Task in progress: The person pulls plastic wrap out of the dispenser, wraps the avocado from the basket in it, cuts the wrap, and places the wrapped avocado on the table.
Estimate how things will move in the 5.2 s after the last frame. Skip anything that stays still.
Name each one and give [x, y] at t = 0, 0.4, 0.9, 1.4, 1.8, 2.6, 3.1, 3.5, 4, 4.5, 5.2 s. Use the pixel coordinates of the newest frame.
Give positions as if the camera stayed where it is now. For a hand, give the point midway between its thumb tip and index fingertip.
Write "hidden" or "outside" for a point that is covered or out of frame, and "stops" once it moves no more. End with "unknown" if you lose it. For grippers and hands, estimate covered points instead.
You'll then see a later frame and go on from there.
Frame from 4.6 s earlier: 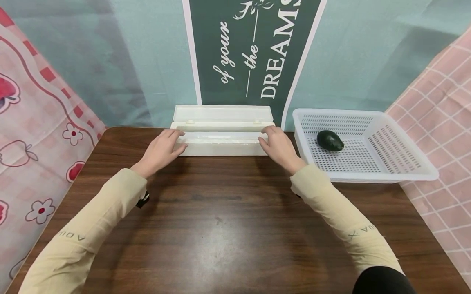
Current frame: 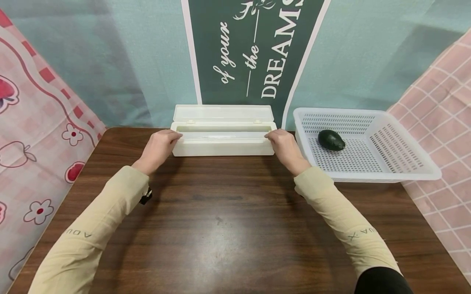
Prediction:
clear plastic wrap: [223, 136] [223, 135] [222, 133] [222, 132] [222, 132] [223, 132] [222, 130] stops
left hand: [181, 136] [180, 134] [179, 133] [178, 131] [178, 130] [177, 130] [176, 125] [175, 123] stops
right hand: [274, 136] [273, 134] [274, 131] [275, 128] [276, 129] [277, 127] [276, 124] [276, 123] stops

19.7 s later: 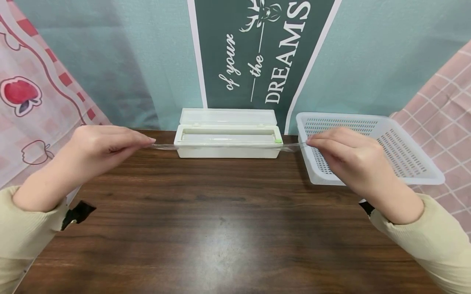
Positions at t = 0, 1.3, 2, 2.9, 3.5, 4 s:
clear plastic wrap: [229, 145] [227, 174] [226, 181] [227, 186] stops
left hand: [149, 145] [162, 183] [170, 199] [178, 218] [180, 225] [180, 231]
right hand: [320, 144] [297, 186] [294, 201] [287, 220] [281, 229] [279, 232]

